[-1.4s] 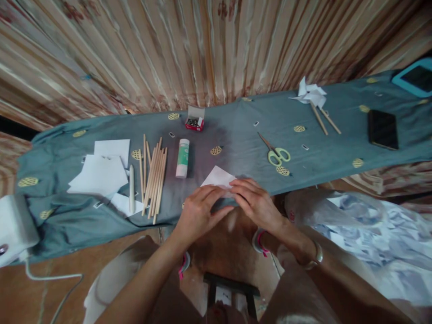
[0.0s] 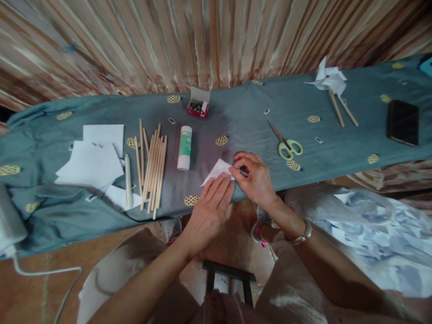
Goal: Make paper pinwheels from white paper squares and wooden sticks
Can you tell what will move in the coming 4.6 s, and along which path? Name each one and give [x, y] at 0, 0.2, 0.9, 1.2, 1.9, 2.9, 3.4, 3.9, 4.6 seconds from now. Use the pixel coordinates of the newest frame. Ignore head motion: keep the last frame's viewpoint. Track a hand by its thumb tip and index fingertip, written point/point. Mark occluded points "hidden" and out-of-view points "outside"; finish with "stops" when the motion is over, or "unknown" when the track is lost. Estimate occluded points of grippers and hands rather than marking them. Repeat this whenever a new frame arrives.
white paper square: [219, 173] [219, 173] [222, 173] [223, 172] [225, 173] [229, 171] [233, 177] [230, 176] [228, 174]
left hand: [226, 202]/[235, 186] [228, 204]/[232, 185] [225, 205]/[232, 185] [219, 206]/[226, 187] [206, 202]/[209, 183] [222, 183]/[226, 179] [219, 192]/[226, 190] [217, 189]/[217, 175] [234, 207]/[238, 184]
right hand: [231, 168]/[233, 171] [231, 167]/[233, 171] [230, 174]/[231, 160] [244, 172]/[245, 158] [237, 177]/[236, 172] [251, 189]/[234, 182] [250, 184]/[243, 186] [241, 176]/[239, 173] [240, 174]/[238, 169]

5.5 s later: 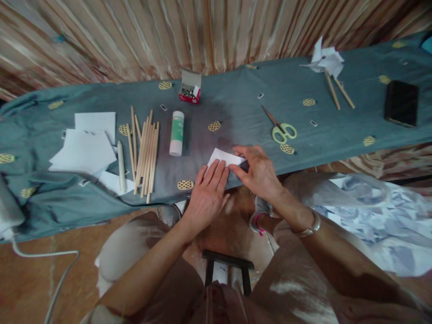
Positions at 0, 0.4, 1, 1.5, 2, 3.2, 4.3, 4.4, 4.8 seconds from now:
white paper square: [222, 159] [222, 161] [222, 163] [218, 151] [213, 152] [210, 134] [200, 131] stops
green-handled scissors: [278, 128] [278, 128] [278, 128] [278, 128] [278, 128] [250, 138] [230, 167] stops
left hand: [228, 192]/[229, 168] [214, 193]/[217, 173] [200, 197]/[205, 179] [195, 172]/[188, 153] [210, 155]/[205, 160] [202, 136]/[202, 143] [193, 135]/[195, 137] stops
right hand: [232, 164]/[231, 151] [246, 159]/[243, 147] [249, 156]/[238, 156] [239, 157]/[235, 157] [241, 146]/[237, 135] [250, 146]/[248, 140] [231, 180]/[221, 173] stops

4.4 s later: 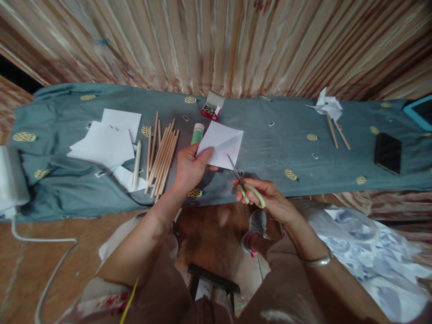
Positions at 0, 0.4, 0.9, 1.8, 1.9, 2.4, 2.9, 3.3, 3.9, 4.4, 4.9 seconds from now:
white paper square: [220, 146] [220, 146] [220, 146] [223, 148] [223, 148] [225, 148] [225, 149] [221, 144] [241, 181] [238, 152] [216, 143]
green-handled scissors: [243, 183] [241, 183] [241, 184] [242, 184] [242, 184] [242, 183] [242, 184] [247, 188] [265, 165] [274, 144] [257, 165]
left hand: [214, 148]/[213, 150] [214, 148]/[213, 150] [214, 148]/[213, 149] [219, 151]/[216, 153] [218, 152]/[217, 153] [219, 152]/[217, 155] [220, 154]/[217, 156] [215, 150]/[213, 150] [236, 179]/[229, 183] [249, 166]/[238, 161] [223, 151]/[215, 147]
right hand: [245, 194]/[232, 186] [242, 196]/[232, 185] [240, 196]/[231, 186] [239, 196]/[232, 187] [239, 196]/[232, 187] [239, 197]/[233, 187] [239, 197]/[233, 187] [249, 203]/[238, 194] [250, 176]/[253, 158] [252, 149]/[256, 142] [244, 169]/[240, 166]

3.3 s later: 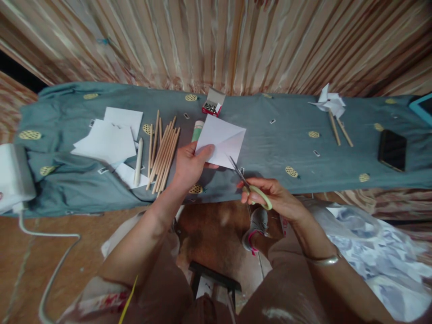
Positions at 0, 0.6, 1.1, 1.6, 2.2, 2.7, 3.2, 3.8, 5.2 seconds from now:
white paper square: [221, 141] [241, 178] [238, 149] [216, 140] [212, 137] [214, 138] [214, 138] [216, 138] [223, 143]
green-handled scissors: [246, 184] [262, 160] [269, 140] [254, 160] [235, 183] [237, 183] [236, 182] [237, 182] [239, 179]
left hand: [215, 146]/[213, 147] [236, 176]/[229, 180] [249, 163]/[238, 157] [223, 147]/[215, 144] [218, 143]/[211, 141] [220, 144]/[214, 143] [220, 143]/[214, 142] [221, 149]/[215, 147] [227, 155]/[222, 148]
right hand: [249, 199]/[238, 191] [249, 172]/[254, 154] [251, 145]/[256, 139] [244, 165]/[240, 162] [230, 198]/[225, 191] [231, 195]/[227, 190] [230, 195]/[225, 188] [231, 194]/[226, 187] [231, 194]/[229, 184]

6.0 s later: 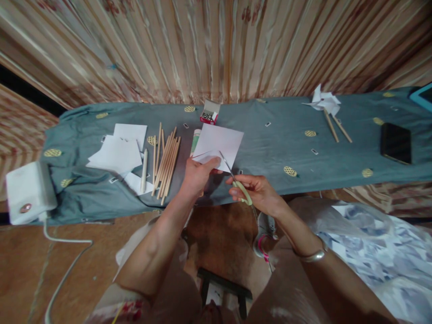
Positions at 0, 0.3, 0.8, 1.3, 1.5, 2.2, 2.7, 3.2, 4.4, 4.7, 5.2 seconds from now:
white paper square: [218, 148] [218, 148] [213, 142] [219, 147] [230, 154] [236, 151] [222, 147] [216, 142] [219, 144] [218, 143] [222, 146]
green-handled scissors: [235, 181] [235, 180] [233, 183] [266, 156] [269, 150] [265, 152] [253, 165] [244, 184] stops
left hand: [222, 158]/[218, 154] [222, 158]/[218, 153] [215, 154]/[212, 153] [221, 157]/[217, 153] [230, 164]/[225, 158] [232, 156]/[231, 155] [220, 148]/[219, 144] [214, 144]/[216, 144] [216, 143]/[217, 144] [216, 146]/[216, 144] [217, 149]/[218, 144]
right hand: [228, 194]/[227, 186] [229, 192]/[228, 187] [226, 199]/[226, 191] [262, 158]/[253, 162] [267, 152]/[256, 155] [250, 158]/[253, 154] [247, 166]/[242, 172] [238, 194]/[236, 192] [236, 198]/[236, 193] stops

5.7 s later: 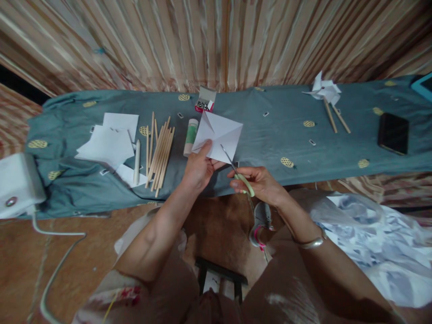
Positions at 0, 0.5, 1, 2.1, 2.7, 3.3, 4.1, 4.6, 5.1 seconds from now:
white paper square: [217, 137] [218, 138] [218, 138] [219, 140] [236, 160] [235, 147] [221, 141] [207, 133] [216, 138]
green-handled scissors: [238, 173] [237, 172] [236, 173] [257, 160] [270, 150] [264, 149] [250, 157] [239, 176] [240, 175]
left hand: [214, 140]/[215, 136] [214, 140]/[215, 135] [213, 141]/[215, 136] [215, 142]/[214, 138] [231, 157]/[229, 159] [228, 143]/[235, 144] [224, 153]/[220, 150] [214, 147]/[213, 138] [220, 150]/[216, 146]
right hand: [229, 187]/[229, 180] [228, 185]/[230, 180] [226, 186]/[229, 182] [249, 165]/[247, 168] [254, 156]/[256, 154] [248, 155]/[252, 151] [236, 162]/[239, 162] [229, 189]/[235, 187] [231, 185]/[234, 187]

